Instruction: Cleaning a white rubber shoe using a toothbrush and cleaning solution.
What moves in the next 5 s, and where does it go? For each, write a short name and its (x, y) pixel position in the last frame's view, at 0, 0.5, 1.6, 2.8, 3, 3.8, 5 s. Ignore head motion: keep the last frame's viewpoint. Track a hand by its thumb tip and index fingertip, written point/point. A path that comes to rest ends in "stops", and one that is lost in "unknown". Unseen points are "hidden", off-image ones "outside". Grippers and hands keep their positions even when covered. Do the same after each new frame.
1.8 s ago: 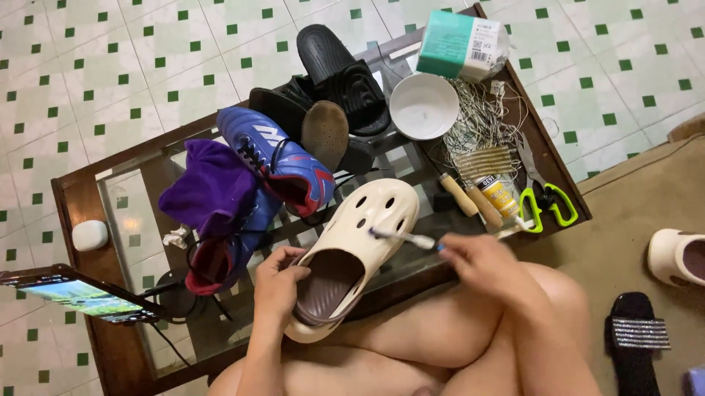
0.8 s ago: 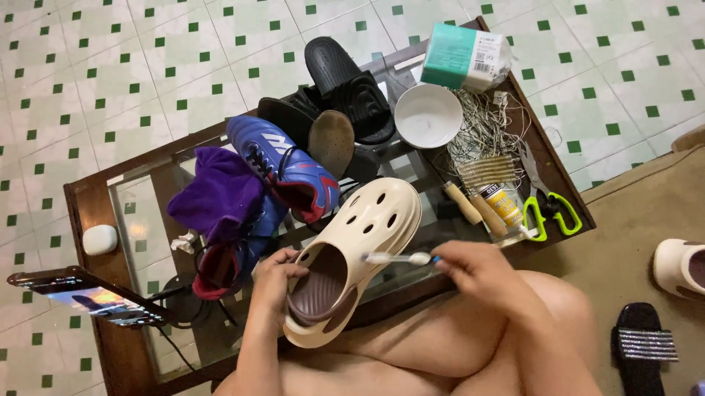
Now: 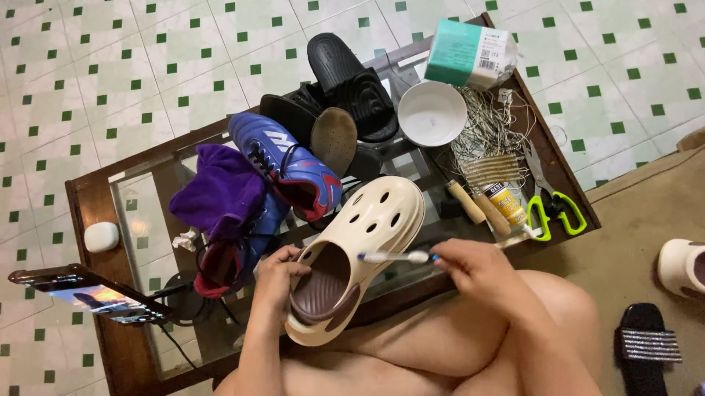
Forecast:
white and blue toothbrush: (410, 257) (432, 223) (437, 223) (435, 233) (442, 221) (451, 213) (427, 238)
right hand: (434, 261)/(430, 259) (457, 244)/(456, 242) (462, 241)/(458, 242) (460, 250)/(461, 256) (465, 240)/(469, 247) (472, 234)/(472, 238) (456, 255)/(461, 260)

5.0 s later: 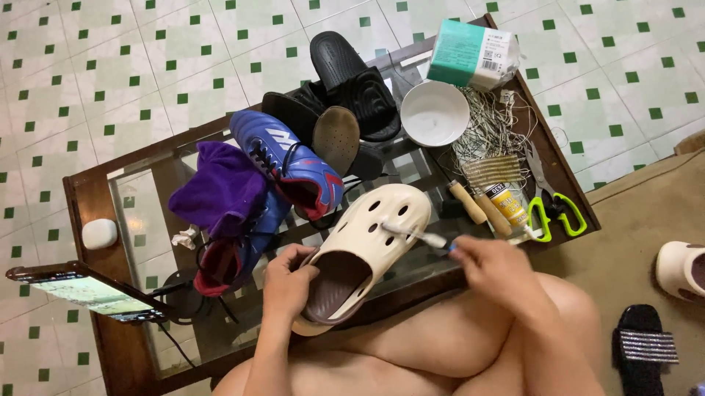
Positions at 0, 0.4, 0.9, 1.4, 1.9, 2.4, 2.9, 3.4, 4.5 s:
white and blue toothbrush: (428, 238) (442, 220) (431, 230) (422, 239) (447, 203) (453, 137) (457, 137) (461, 141) (431, 221)
left hand: (317, 271)/(319, 253) (319, 267)/(321, 247) (320, 268)/(327, 241) (315, 265)/(327, 241) (315, 265)/(327, 243) (315, 266)/(327, 243) (341, 272)/(340, 260) (346, 296)/(339, 293) (333, 278)/(331, 261)
right hand: (457, 255)/(462, 260) (466, 241)/(469, 246) (454, 249)/(464, 256) (449, 256)/(458, 261) (472, 225)/(478, 231) (472, 153)/(485, 161) (477, 150)/(486, 162) (485, 161)/(491, 168) (467, 233)/(466, 235)

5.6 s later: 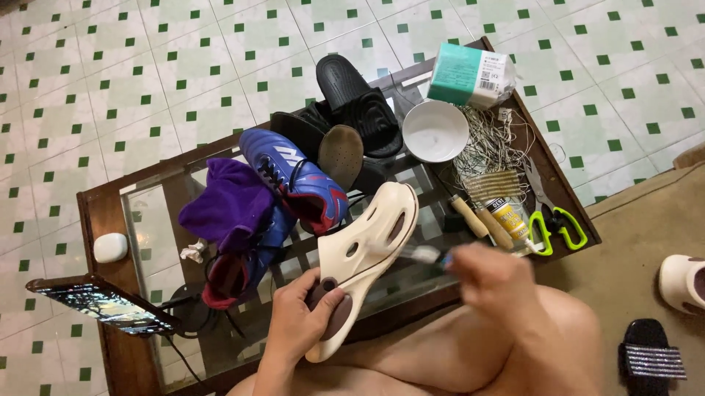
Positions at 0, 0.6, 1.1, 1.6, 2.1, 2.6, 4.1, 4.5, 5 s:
cream rubber clog: (361, 262) (363, 264) (365, 264) (369, 265) (374, 265) (380, 270) (375, 258) stops
white and blue toothbrush: (419, 253) (439, 227) (410, 258) (391, 276) (402, 271) (437, 248) (429, 199) (415, 227) (399, 263)
left hand: (339, 291)/(337, 275) (342, 294)/(339, 287) (343, 293)/(340, 287) (346, 296)/(344, 281) (353, 299)/(342, 294) (362, 304)/(353, 303) (350, 291)/(343, 291) (353, 294)/(345, 294) (353, 292)/(344, 285)
right hand: (465, 270)/(451, 267) (469, 246)/(469, 244) (453, 277)/(447, 282) (426, 290)/(438, 301) (438, 300)/(435, 300) (462, 277)/(473, 285) (474, 193)/(463, 196) (475, 212)/(459, 221) (441, 268)/(433, 260)

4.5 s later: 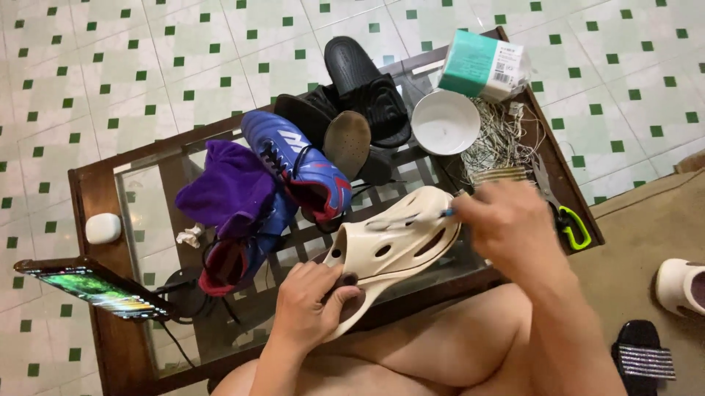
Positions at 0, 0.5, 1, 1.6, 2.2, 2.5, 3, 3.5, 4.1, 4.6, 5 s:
cream rubber clog: (383, 255) (381, 252) (385, 258) (379, 248) (380, 248) (379, 247) (377, 246) stops
white and blue toothbrush: (421, 219) (404, 255) (453, 235) (432, 256) (488, 206) (444, 245) (461, 236) (486, 211) (467, 231) (459, 215) (433, 237)
left hand: (356, 285)/(347, 285) (356, 283)/(346, 275) (360, 290)/(350, 284) (349, 276)/(341, 268) (348, 275)/(341, 267) (346, 276)/(337, 267) stops
right hand: (485, 206)/(467, 214) (447, 262)/(438, 253) (487, 258)/(484, 256) (479, 274)/(463, 263) (528, 222)/(518, 213) (499, 264)/(475, 239) (517, 265)/(490, 247) (526, 234)/(512, 222) (502, 230)/(492, 226) (506, 221)/(486, 210) (479, 237)/(465, 235)

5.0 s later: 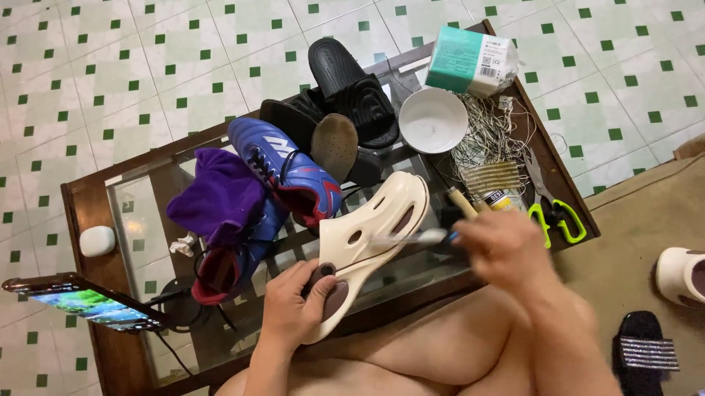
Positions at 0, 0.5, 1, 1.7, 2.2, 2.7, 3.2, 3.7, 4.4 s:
cream rubber clog: (363, 246) (362, 245) (362, 247) (366, 248) (374, 254) (377, 257) (368, 269) (368, 263) (372, 267)
white and blue toothbrush: (424, 236) (433, 221) (439, 210) (413, 247) (380, 281) (445, 260) (467, 227) (413, 256) (445, 226)
left hand: (331, 277)/(328, 267) (333, 276)/(329, 270) (332, 277)/(327, 271) (337, 279)/(330, 273) (350, 289)/(336, 292) (357, 295)/(347, 290) (337, 301)/(338, 320) (307, 273)/(283, 247) (295, 265)/(298, 251)
right hand: (469, 234)/(456, 233) (478, 239)/(464, 232) (484, 226)/(470, 230) (449, 276)/(440, 271) (419, 298)/(419, 294) (483, 270)/(478, 259) (499, 246)/(502, 250) (445, 267)/(447, 269) (475, 243)/(478, 248)

